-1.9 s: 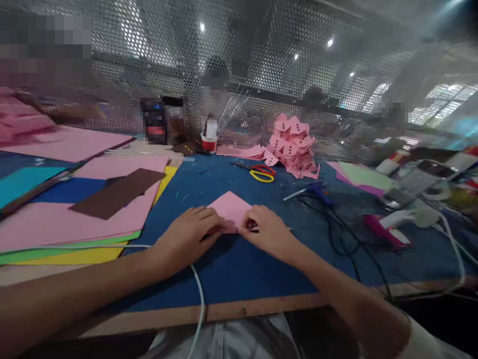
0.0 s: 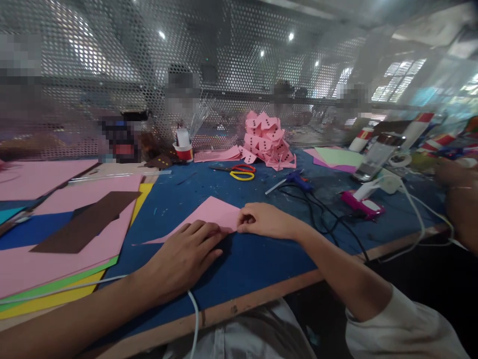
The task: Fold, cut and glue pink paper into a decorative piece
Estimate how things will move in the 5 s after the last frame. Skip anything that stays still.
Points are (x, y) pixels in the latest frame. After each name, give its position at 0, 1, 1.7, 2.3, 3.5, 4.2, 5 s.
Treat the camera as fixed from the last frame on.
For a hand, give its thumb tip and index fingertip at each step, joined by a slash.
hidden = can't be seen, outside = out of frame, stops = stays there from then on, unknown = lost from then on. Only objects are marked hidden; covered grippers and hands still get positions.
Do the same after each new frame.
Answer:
left hand: (220, 250)/(228, 240) (224, 255)/(235, 233) (224, 254)/(236, 234) (225, 254)/(235, 234) (225, 255)/(236, 234) (227, 255)/(240, 232) (226, 254)/(237, 237)
right hand: (240, 230)/(238, 229) (238, 229)/(242, 228) (244, 227)/(244, 227) (245, 228)/(248, 226) (256, 225)/(259, 224) (258, 224)/(260, 223) (262, 223)/(263, 223)

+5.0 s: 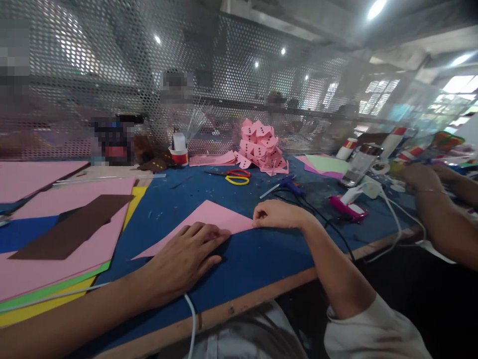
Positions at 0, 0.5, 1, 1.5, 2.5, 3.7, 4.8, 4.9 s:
left hand: (221, 257)/(232, 240) (221, 256)/(232, 238) (221, 257)/(232, 238) (220, 256)/(232, 236) (220, 256)/(232, 237) (221, 256)/(233, 236) (205, 238)/(203, 238) (205, 239)/(201, 240)
right hand: (256, 226)/(257, 227) (259, 225)/(259, 227) (260, 226)/(261, 226) (261, 225)/(262, 226) (262, 225)/(263, 224) (244, 219)/(242, 219) (218, 238)/(221, 234) (217, 238)/(221, 235)

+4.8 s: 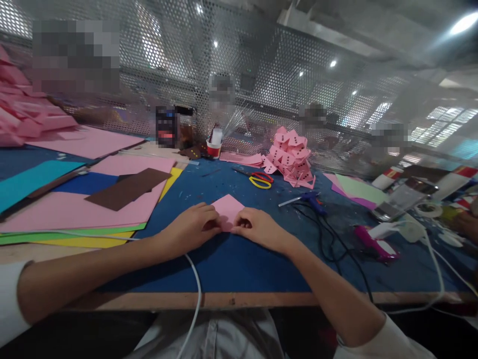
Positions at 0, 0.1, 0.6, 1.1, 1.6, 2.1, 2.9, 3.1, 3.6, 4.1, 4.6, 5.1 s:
pink triangular paper: (228, 212) (227, 212) (225, 214) (224, 213) (223, 214) (222, 215) (218, 213) (217, 211) stops
left hand: (221, 227)/(219, 228) (221, 228)/(217, 228) (208, 229)/(205, 230) (200, 229)/(201, 230) (193, 228)/(196, 230) (188, 229)/(191, 231) (190, 228)/(192, 230) (189, 229)/(189, 230) (174, 229)/(178, 231) (173, 228)/(175, 231) stops
right hand: (232, 232)/(235, 229) (231, 231)/(235, 230) (233, 231)/(237, 231) (233, 230)/(237, 230) (233, 230)/(237, 231) (234, 229)/(237, 231) (221, 235)/(222, 232) (215, 232)/(216, 230) stops

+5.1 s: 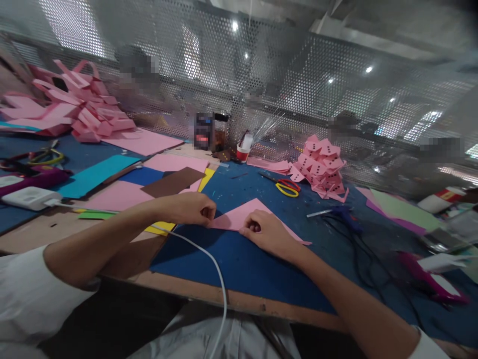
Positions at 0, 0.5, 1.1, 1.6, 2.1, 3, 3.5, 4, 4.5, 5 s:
pink triangular paper: (245, 212) (256, 209) (259, 210) (260, 211) (259, 211) (260, 210) (258, 209) (256, 208) (254, 209) (245, 214)
right hand: (243, 230)/(247, 231) (226, 227)/(233, 228) (227, 225)/(233, 230) (225, 225)/(233, 230) (225, 225)/(232, 227) (231, 227)/(233, 228) (235, 228)/(235, 230) (238, 228)/(239, 229) (243, 228)/(241, 229) (250, 231)/(247, 230)

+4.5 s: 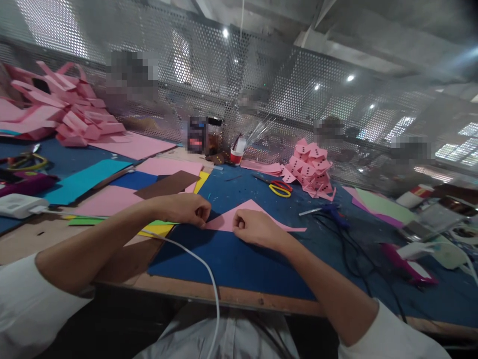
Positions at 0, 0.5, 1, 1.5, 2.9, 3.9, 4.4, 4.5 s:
pink triangular paper: (249, 209) (241, 215) (241, 217) (244, 218) (255, 210) stops
left hand: (204, 226)/(202, 224) (205, 227)/(201, 224) (206, 226)/(202, 225) (204, 226)/(202, 224) (254, 228)/(255, 230) stops
right hand: (239, 229)/(237, 229) (246, 231)/(243, 230) (251, 231)/(248, 231) (256, 233)/(252, 232) (265, 234)/(262, 233) (266, 234)/(263, 231) (271, 235)/(266, 231) (273, 235)/(268, 232)

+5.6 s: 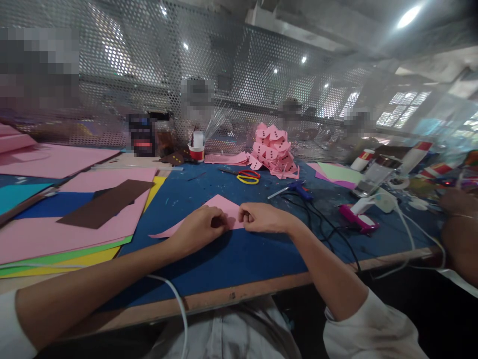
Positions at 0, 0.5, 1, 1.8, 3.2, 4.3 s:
right hand: (250, 226)/(241, 223) (250, 223)/(244, 223) (252, 227)/(246, 224) (264, 225)/(258, 221) (255, 223)/(252, 217) (243, 222)/(241, 222)

